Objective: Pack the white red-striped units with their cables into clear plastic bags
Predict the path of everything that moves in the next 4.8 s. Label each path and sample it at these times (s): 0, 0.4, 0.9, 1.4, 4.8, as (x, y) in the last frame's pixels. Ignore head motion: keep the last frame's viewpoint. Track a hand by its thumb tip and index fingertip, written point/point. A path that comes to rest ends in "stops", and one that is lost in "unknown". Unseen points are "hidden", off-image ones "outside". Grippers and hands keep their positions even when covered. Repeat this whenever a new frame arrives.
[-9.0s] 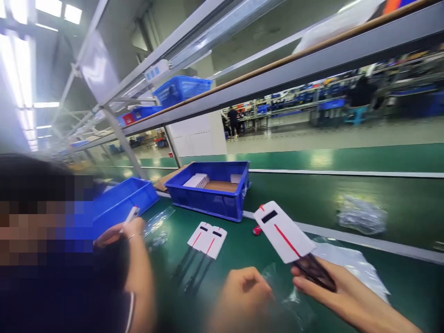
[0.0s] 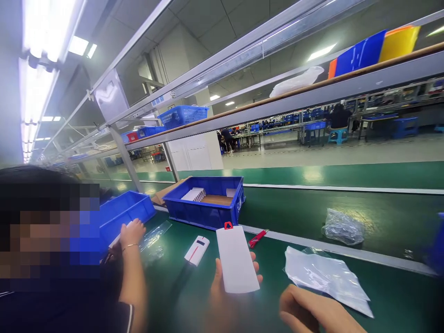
white red-striped unit with black cables: (237, 259) (297, 254) (435, 213) (327, 228) hidden
clear plastic bag: hidden hidden (318, 270) (275, 263) hidden
left hand: (196, 238)/(201, 231) (280, 255)/(284, 248) (316, 247)/(310, 248) (276, 251)/(271, 261) unknown

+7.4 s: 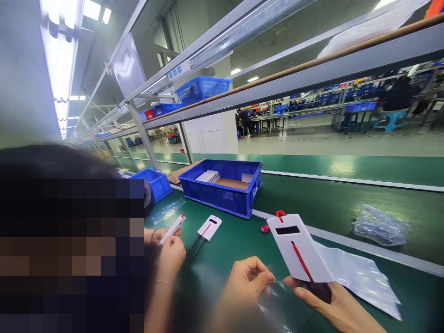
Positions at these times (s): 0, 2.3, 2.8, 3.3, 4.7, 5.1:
white red-striped unit with black cables: (298, 248) hidden hidden (301, 247) (309, 242) (314, 240)
clear plastic bag: (275, 305) (284, 285) (287, 285) (295, 301) (309, 298) (300, 293)
left hand: (276, 270)/(270, 282) (180, 198)/(181, 209) (207, 221)/(212, 222) (232, 263)/(220, 273) (181, 238)/(179, 241) (182, 235)/(181, 242)

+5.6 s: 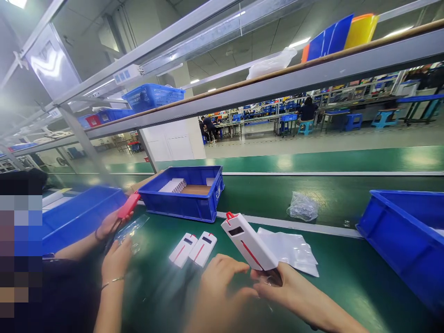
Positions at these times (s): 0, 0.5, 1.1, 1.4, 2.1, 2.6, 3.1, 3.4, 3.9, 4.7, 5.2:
white red-striped unit with black cables: (250, 242) (248, 251) (258, 235) (256, 237) (265, 252) (268, 254) (267, 265) (268, 273) (273, 279) (272, 275) (272, 286)
clear plastic bag: (259, 298) (255, 292) (264, 297) (254, 287) (220, 270) (221, 275) (218, 275) (218, 280) (224, 285) (224, 282) (225, 287)
left hand: (157, 241)/(165, 246) (243, 269)/(246, 282) (249, 273)/(250, 292) (246, 266)/(244, 286) (209, 254)/(211, 270) (213, 259)/(214, 273) (213, 259)/(215, 272) (214, 261)/(216, 274) (218, 265)/(220, 277) stops
right hand: (253, 287)/(254, 280) (258, 287)/(262, 283) (252, 265)/(257, 274) (253, 268)/(264, 285) (279, 257)/(296, 284) (281, 261)/(298, 279) (280, 273)/(295, 283) (284, 278)/(300, 288) (286, 279)/(312, 291) (284, 270)/(313, 292) (287, 283)/(308, 301)

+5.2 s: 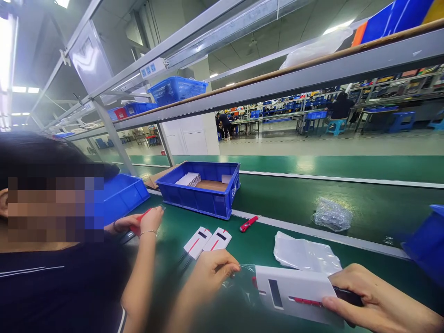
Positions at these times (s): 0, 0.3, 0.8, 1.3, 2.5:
white red-striped unit with black cables: (297, 295) (297, 297) (295, 297) (293, 289) (275, 279)
clear plastic bag: (244, 287) (246, 288) (248, 289) (253, 282) hidden
left hand: (240, 263)/(240, 276) (240, 266)/(241, 277) (242, 269)/(244, 280) (265, 301)/(257, 258) (252, 286)/(259, 249)
right hand: (317, 296)/(341, 320) (320, 305)/(343, 320) (317, 296)/(339, 316) (308, 287)/(345, 311) (294, 281)/(320, 314)

